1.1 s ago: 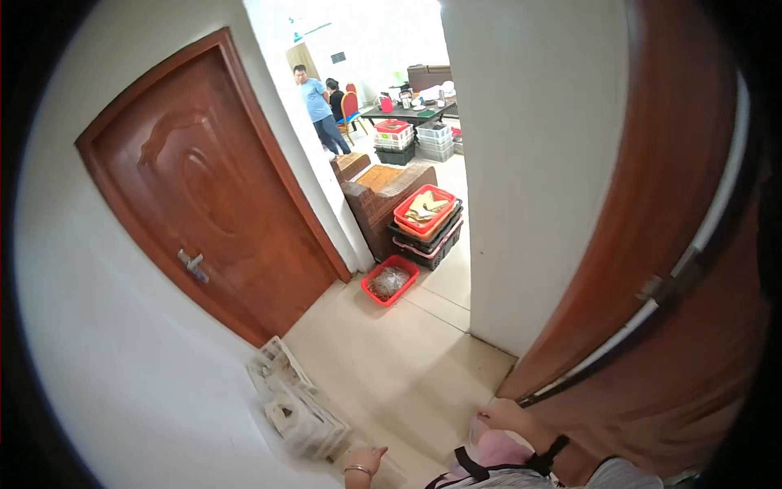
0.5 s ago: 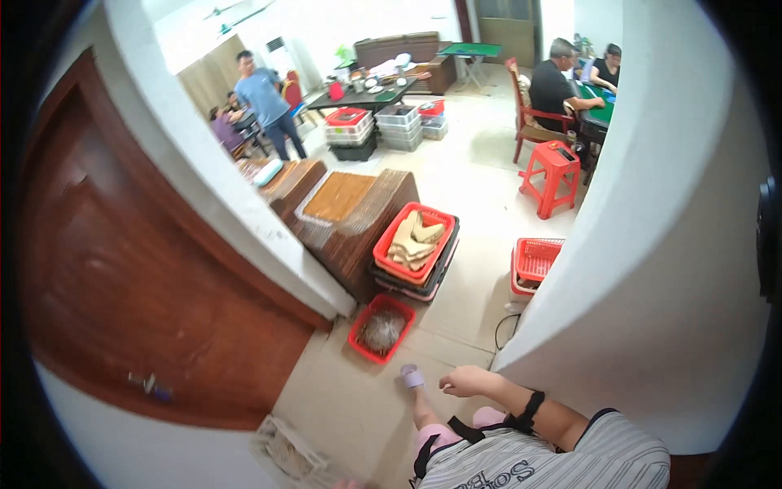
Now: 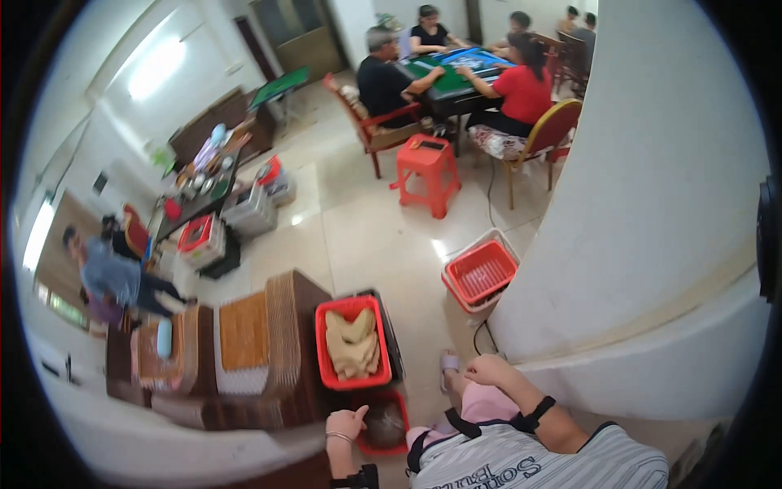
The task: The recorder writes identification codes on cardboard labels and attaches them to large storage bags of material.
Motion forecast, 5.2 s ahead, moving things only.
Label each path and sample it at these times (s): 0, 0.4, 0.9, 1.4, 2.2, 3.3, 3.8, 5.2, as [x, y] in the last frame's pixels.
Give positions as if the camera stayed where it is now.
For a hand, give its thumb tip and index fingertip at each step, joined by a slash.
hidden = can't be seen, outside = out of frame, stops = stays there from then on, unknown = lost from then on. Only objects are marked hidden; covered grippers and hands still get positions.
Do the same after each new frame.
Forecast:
yellow tote bag: hidden [664, 166] [664, 166] [664, 166] [664, 166] [664, 166] [664, 166] [646, 174]
left hand: [367, 409]/[363, 425] [354, 306]/[350, 303] [329, 201]/[326, 198] [406, 153]/[407, 151] [535, 132]/[536, 133] [572, 127]/[569, 133] [572, 125]/[569, 132] [569, 121]/[564, 127]
right hand: [466, 375]/[467, 371] [452, 285]/[455, 285] [442, 218]/[445, 219] [465, 205]/[466, 211] [523, 206]/[523, 214] [541, 172]/[541, 180] [567, 157]/[568, 163] [632, 171]/[632, 169]

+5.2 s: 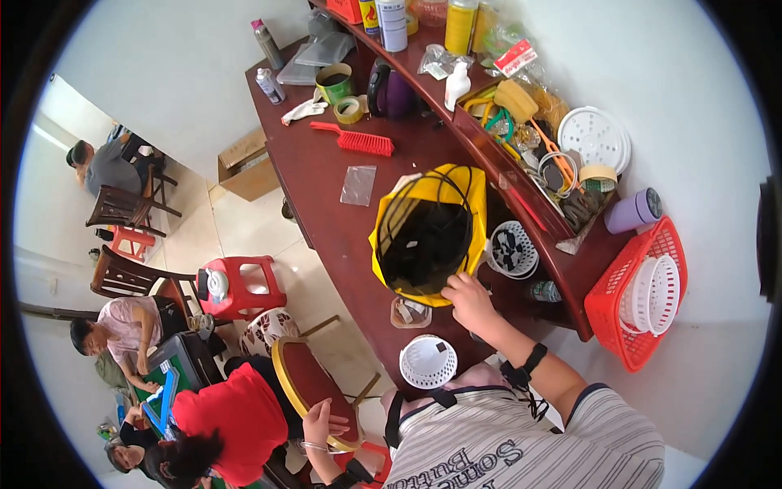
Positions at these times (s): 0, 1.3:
yellow tote bag: [429, 235] [420, 217]
left hand: [326, 403]/[331, 401] [346, 395]/[349, 389]
right hand: [455, 301]/[449, 298] [444, 251]/[439, 230]

